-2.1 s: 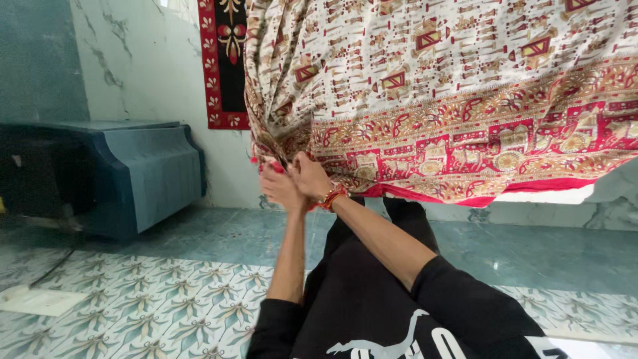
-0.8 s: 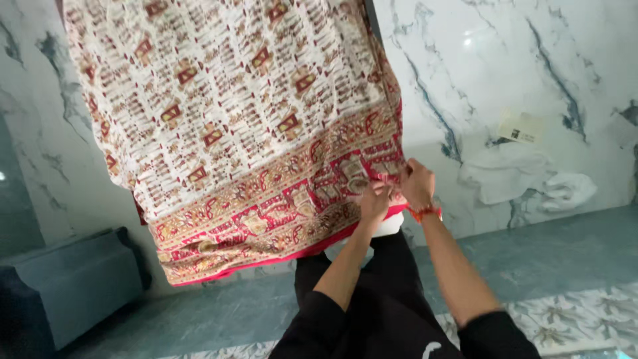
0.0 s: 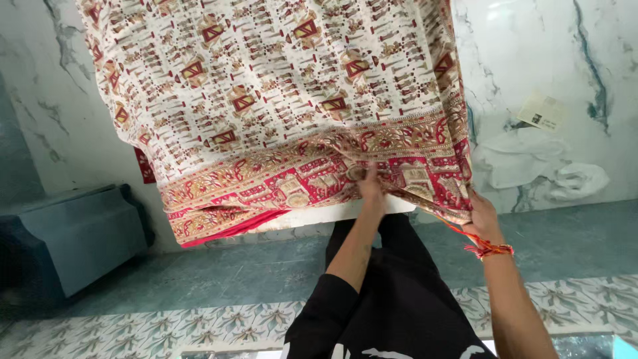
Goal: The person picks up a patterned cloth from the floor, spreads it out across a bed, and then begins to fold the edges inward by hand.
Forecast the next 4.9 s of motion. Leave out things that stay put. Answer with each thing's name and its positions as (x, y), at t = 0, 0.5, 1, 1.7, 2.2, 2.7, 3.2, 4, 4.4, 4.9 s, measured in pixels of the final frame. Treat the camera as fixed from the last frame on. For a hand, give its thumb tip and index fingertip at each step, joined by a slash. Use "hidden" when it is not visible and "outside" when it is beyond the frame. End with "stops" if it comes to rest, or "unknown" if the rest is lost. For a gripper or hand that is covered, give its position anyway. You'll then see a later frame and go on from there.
cream and red patterned bedsheet: (284, 100) (308, 108) (279, 84) (298, 106) (301, 133) (282, 117) (279, 80) (289, 63) (317, 51) (296, 16)
left hand: (378, 169)/(383, 170) (335, 191)/(333, 193) (332, 210)/(336, 202) (301, 241)/(311, 245) (313, 235)/(323, 241) (365, 201)/(359, 205) (444, 118)/(438, 119) (400, 51)/(400, 54) (400, 38)/(402, 34) (436, 28)/(443, 23)
right hand: (471, 190)/(460, 186) (456, 185)/(457, 195) (391, 171)/(384, 177) (422, 205)/(422, 202) (414, 207)/(416, 202) (405, 206)/(403, 213) (492, 129)/(483, 132) (390, 0)/(391, 4) outside outside

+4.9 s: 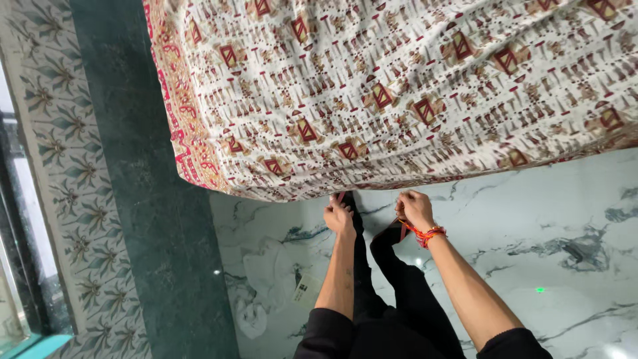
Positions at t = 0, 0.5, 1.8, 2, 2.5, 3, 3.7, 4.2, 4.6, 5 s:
cream and red patterned bedsheet: (369, 85) (369, 85) (547, 11) (568, 28) outside outside outside outside outside outside
left hand: (336, 195)/(342, 201) (524, 167)/(522, 169) outside outside outside outside outside outside outside outside
right hand: (402, 193)/(399, 202) (564, 156)/(557, 158) outside outside outside outside outside outside outside outside

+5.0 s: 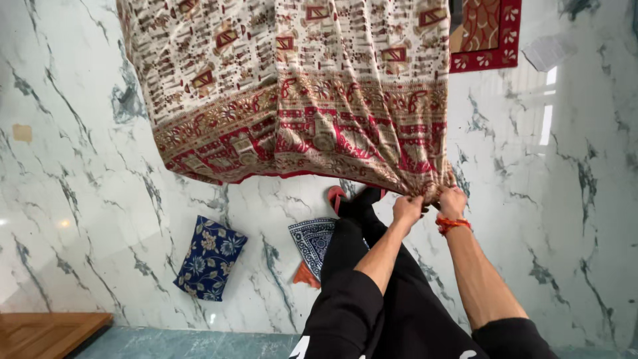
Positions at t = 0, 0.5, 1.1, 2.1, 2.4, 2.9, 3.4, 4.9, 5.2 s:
cream and red patterned bedsheet: (304, 75) (300, 96) (298, 68) (291, 37) (296, 46) (298, 44) (286, 35) (282, 16) (299, 3)
left hand: (421, 199)/(417, 205) (357, 145)/(366, 144) (333, 171)/(341, 175) (317, 175)/(317, 183) (317, 180)/(318, 189) (230, 155)/(237, 163) (211, 145)/(223, 150) (420, 133)/(416, 145) (442, 121)/(440, 126)
right hand: (436, 186)/(432, 184) (429, 182)/(425, 170) (382, 163)/(380, 165) (335, 152)/(339, 168) (326, 158)/(336, 164) (257, 143)/(264, 154) (248, 158)/(250, 169) (421, 138)/(432, 140) (448, 119)/(448, 119)

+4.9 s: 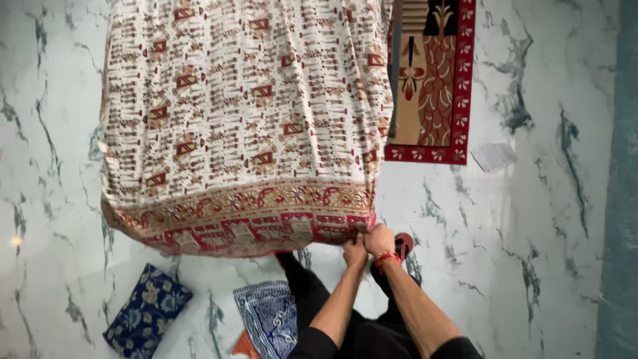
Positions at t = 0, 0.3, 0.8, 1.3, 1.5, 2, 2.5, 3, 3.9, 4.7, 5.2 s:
cream and red patterned bedsheet: (244, 115) (259, 109) (255, 81) (271, 84) (288, 77) (303, 56) (298, 49) (321, 32) outside outside outside
left hand: (361, 230)/(359, 238) (380, 222)/(380, 225) (373, 100)/(384, 98) (371, 97)/(377, 92) (406, 94)/(408, 103) (426, 79)/(424, 70) (419, 61)/(431, 41) (429, 15)/(438, 19) outside outside outside
right hand: (362, 233)/(373, 236) (385, 221)/(386, 220) (420, 104)/(418, 109) (374, 79)/(377, 75) (400, 81)/(406, 75) (435, 69)/(438, 71) outside outside outside outside outside

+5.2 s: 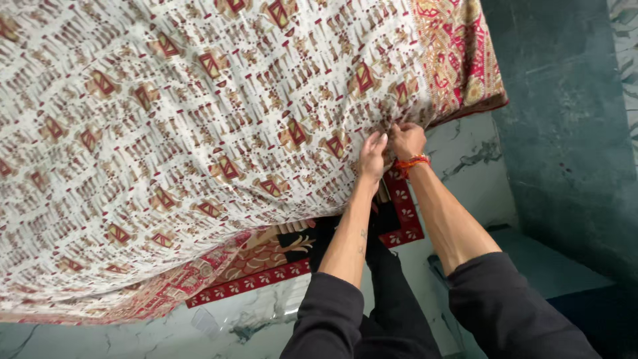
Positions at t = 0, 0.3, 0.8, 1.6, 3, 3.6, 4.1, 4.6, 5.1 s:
cream and red patterned bedsheet: (209, 130) (224, 128) (227, 135) (201, 146) (187, 140) (186, 142) (187, 124) (178, 95) (256, 123)
left hand: (383, 139)/(379, 135) (390, 131)/(391, 132) (379, 130)/(365, 135) (329, 190)/(337, 192) (246, 155)/(257, 138) (267, 144)/(282, 133) (270, 140)/(286, 134) (334, 150)/(344, 146) (346, 122)/(353, 117)
right hand: (394, 125)/(405, 127) (394, 121)/(406, 125) (387, 127)/(392, 128) (371, 194)/(363, 199) (297, 141)/(293, 136) (285, 146)/(275, 144) (348, 120)/(328, 121) (376, 110)/(370, 100) (400, 124)/(394, 120)

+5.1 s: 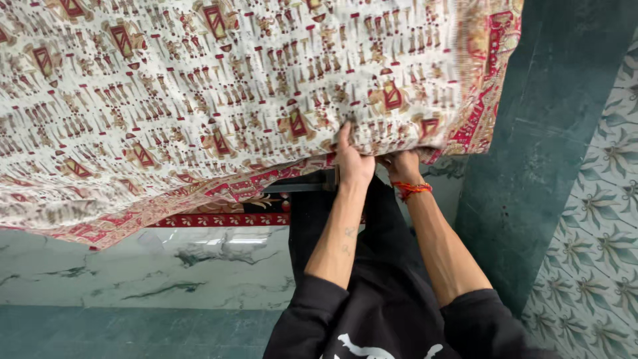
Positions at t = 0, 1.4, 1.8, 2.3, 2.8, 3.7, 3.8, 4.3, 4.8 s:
cream and red patterned bedsheet: (249, 95) (262, 83) (256, 83) (239, 81) (219, 82) (119, 78) (116, 76) (151, 88) (122, 77)
left hand: (343, 127)/(352, 120) (348, 147)/(356, 137) (310, 107)/(318, 98) (292, 136)/(299, 131) (286, 128)/(292, 120) (213, 145)/(231, 139) (197, 129)/(215, 123) (168, 143)/(184, 140) (160, 121)/(185, 125)
right hand: (393, 140)/(388, 130) (405, 116)/(394, 123) (412, 132)/(404, 119) (406, 123)/(401, 128) (342, 127)/(340, 135) (268, 136)/(265, 129) (271, 140)/(269, 135) (278, 144)/(277, 136) (271, 149)/(268, 136)

